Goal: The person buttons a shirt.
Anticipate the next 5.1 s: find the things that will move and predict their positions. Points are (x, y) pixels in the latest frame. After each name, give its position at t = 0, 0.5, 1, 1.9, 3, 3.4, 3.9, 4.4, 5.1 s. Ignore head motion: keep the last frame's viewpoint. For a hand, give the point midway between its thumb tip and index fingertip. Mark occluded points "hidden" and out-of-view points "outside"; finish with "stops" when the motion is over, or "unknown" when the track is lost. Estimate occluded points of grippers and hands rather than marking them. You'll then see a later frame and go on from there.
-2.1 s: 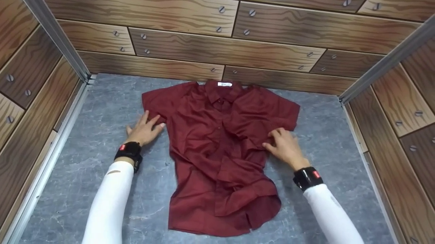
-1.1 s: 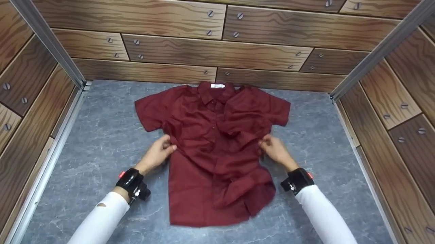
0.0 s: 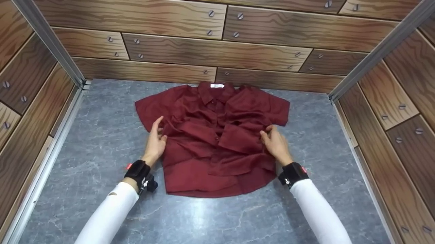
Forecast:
dark red short-sleeved shirt: (215, 138) (216, 138) (215, 137) (217, 153) (218, 153) (218, 150) (218, 151) (217, 134) (218, 140)
left hand: (173, 129) (212, 165) (205, 169) (216, 146) (194, 129) (193, 131) (176, 137) (174, 129) (177, 134)
right hand: (268, 134) (233, 162) (245, 155) (237, 135) (246, 132) (244, 128) (273, 132) (280, 124) (277, 135)

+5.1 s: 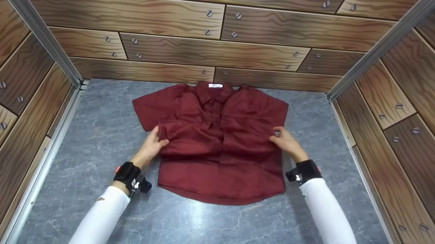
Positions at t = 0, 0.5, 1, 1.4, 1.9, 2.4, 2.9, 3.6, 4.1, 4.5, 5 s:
dark red short-sleeved shirt: (216, 140) (215, 141) (214, 141) (216, 141) (216, 141) (216, 128) (218, 134) (217, 138) (215, 142) (215, 143) (215, 146)
left hand: (175, 134) (181, 135) (182, 137) (178, 137) (174, 140) (174, 132) (172, 159) (196, 139) (194, 139) (199, 143) (202, 139)
right hand: (275, 134) (218, 135) (226, 129) (261, 129) (275, 135) (285, 132) (283, 170) (245, 141) (238, 145) (262, 131) (254, 127)

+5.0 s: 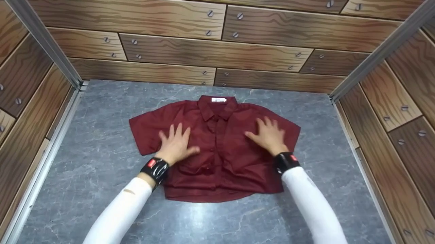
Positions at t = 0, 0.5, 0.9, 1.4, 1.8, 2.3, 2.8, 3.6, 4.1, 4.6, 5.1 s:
dark red short-sleeved shirt: (216, 148) (216, 150) (215, 160) stops
left hand: (203, 142) (209, 143) (208, 153) (214, 130) (218, 130) (218, 127) (219, 126) (220, 129) (216, 133) (218, 135) (221, 134)
right hand: (256, 129) (233, 136) unknown

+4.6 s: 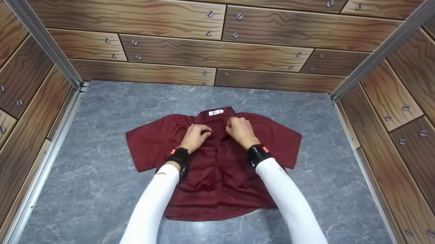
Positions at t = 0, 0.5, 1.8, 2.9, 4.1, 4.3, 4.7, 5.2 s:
left hand: (219, 135) (221, 134) (222, 134) (222, 131) (226, 132) (225, 131) (224, 128) (223, 125)
right hand: (234, 131) (232, 130) (224, 134) (227, 133) (230, 133) (231, 127) (225, 123) (228, 127)

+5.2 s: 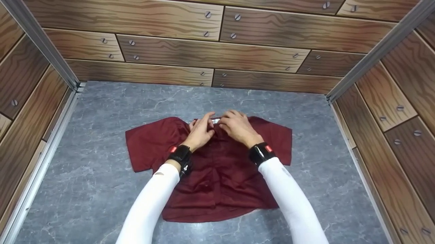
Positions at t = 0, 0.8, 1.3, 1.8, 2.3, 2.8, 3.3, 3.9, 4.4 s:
dark red short-sleeved shirt: (213, 164) (213, 165) (214, 165) (214, 163) (214, 161) (217, 158) stops
left hand: (221, 126) (214, 128) (193, 128) (185, 130) unknown
right hand: (226, 128) (231, 126) (251, 121) (259, 132) (237, 130) (243, 132) unknown

